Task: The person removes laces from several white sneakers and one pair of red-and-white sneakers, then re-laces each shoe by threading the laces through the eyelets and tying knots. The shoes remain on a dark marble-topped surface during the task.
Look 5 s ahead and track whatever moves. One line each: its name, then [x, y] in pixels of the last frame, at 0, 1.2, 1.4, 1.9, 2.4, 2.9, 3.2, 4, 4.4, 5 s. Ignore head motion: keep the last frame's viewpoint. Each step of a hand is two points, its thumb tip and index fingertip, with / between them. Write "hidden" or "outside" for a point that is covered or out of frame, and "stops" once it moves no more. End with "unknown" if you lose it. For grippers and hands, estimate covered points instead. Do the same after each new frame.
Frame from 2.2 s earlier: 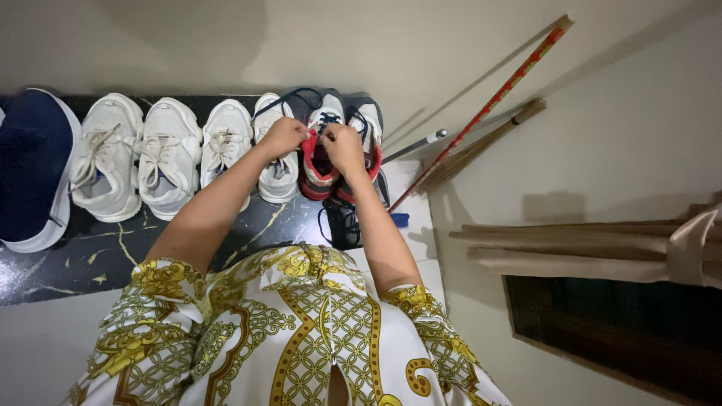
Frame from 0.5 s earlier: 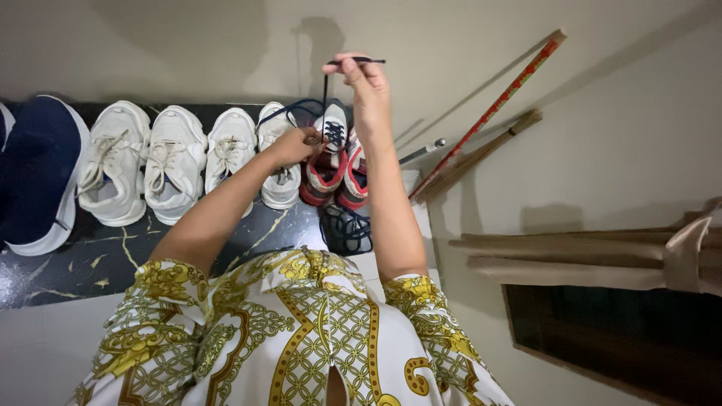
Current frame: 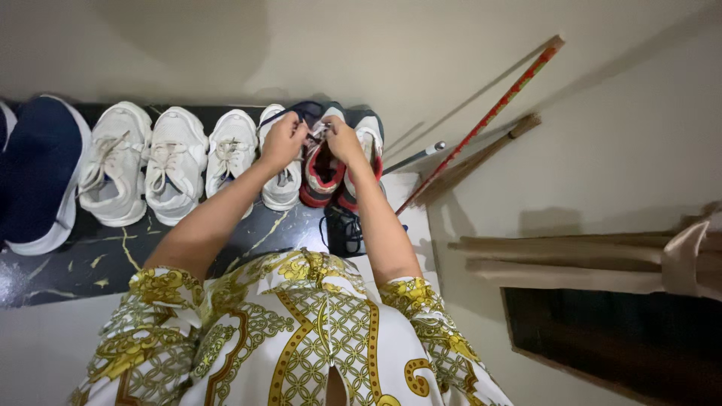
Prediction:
dark navy shoelace: [305, 115] [328, 94] [328, 97] [329, 127] [327, 132] [322, 130] [323, 130] [323, 133] [349, 135] [355, 120]
left hand: [303, 121]/[298, 128] [288, 110]/[287, 116] [278, 113]/[271, 117] [342, 99]/[340, 98] [329, 142]/[327, 143] [326, 145]/[320, 147] [328, 147]/[322, 150] [331, 153]/[325, 151] [333, 155]/[336, 138] [355, 121]/[358, 120]
right hand: [329, 132]/[325, 121] [400, 71]/[387, 71] [405, 74]/[393, 72] [340, 113]/[338, 111] [335, 154]/[339, 154] [342, 156]/[341, 155] [340, 154]/[338, 152] [341, 154]/[341, 153] [388, 109]/[382, 111] [355, 131]/[348, 130]

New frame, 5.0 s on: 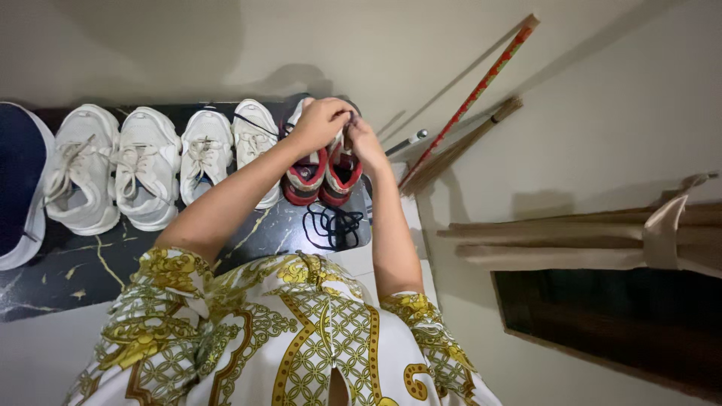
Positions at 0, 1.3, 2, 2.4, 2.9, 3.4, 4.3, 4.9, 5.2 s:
dark navy shoelace: [347, 113] [318, 127] [320, 128] [321, 127] [322, 128] [321, 122] [319, 117] [312, 106] [316, 106]
red-and-white sneaker: [306, 158] [311, 151] [314, 151] [315, 151] [315, 150] [314, 146] [315, 140] [318, 145] [320, 148]
left hand: [348, 115]/[351, 114] [306, 149]/[298, 148] [303, 144]/[298, 146] [303, 143]/[299, 145] [305, 142]/[301, 143] [300, 136]/[297, 143] [300, 127]/[298, 120] [310, 153]/[303, 121] [307, 150]/[307, 124]
right hand: [348, 124]/[341, 123] [322, 136]/[322, 137] [310, 149]/[313, 149] [311, 148]/[315, 149] [311, 144]/[314, 145] [310, 149]/[315, 141] [310, 133]/[310, 129] [327, 74]/[321, 73] [345, 79]/[337, 74]

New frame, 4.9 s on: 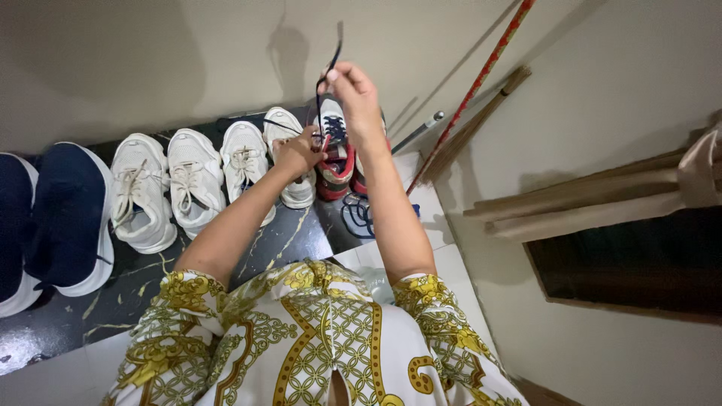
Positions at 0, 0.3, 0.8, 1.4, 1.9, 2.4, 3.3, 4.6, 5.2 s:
dark navy shoelace: [322, 113] [326, 111] [318, 118] [325, 129] [318, 131] [328, 125] [330, 133] stops
left hand: [326, 159]/[314, 130] [322, 156]/[319, 132] [317, 68]/[315, 44] [314, 119]/[321, 92] [318, 114]/[331, 91] [307, 115]/[307, 93] [342, 149]/[339, 150] [351, 161]/[344, 159] [341, 161]/[343, 158]
right hand: [332, 78]/[326, 78] [350, 80]/[341, 77] [336, 90]/[320, 94] [361, 103]/[360, 87] [326, 134]/[326, 112] [347, 131]/[340, 127] [350, 156]/[352, 154] [359, 161]/[356, 157] [358, 163]/[356, 156]

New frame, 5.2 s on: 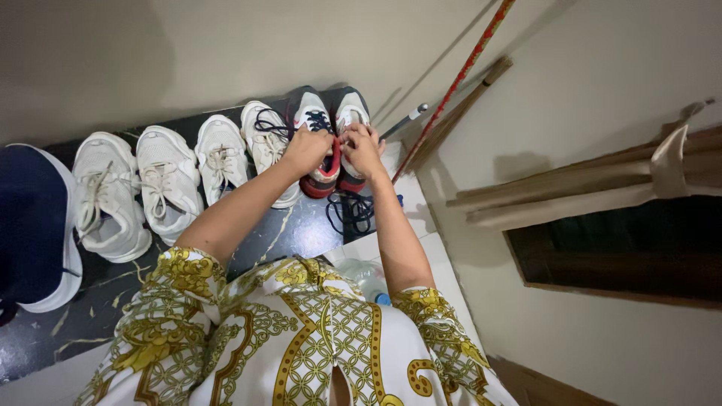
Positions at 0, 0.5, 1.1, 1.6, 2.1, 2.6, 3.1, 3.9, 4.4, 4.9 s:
dark navy shoelace: [316, 122] [316, 123] [318, 123] [315, 120] [319, 122] [321, 121] [316, 123] [328, 139] [308, 128] [307, 127]
left hand: [325, 149]/[326, 145] [326, 149]/[327, 144] [331, 148]/[329, 145] [327, 143]/[322, 142] [327, 148]/[324, 146] [327, 145]/[324, 148] [328, 148]/[321, 147] [309, 158]/[295, 114] [300, 160]/[287, 139] [293, 154]/[287, 152]
right hand: [342, 151]/[341, 143] [341, 149]/[339, 142] [338, 149]/[341, 145] [337, 149]/[339, 144] [333, 152]/[337, 146] [336, 149]/[341, 141] [331, 149]/[336, 145] [480, 84]/[472, 82] [343, 116]/[341, 102] [311, 146]/[312, 143]

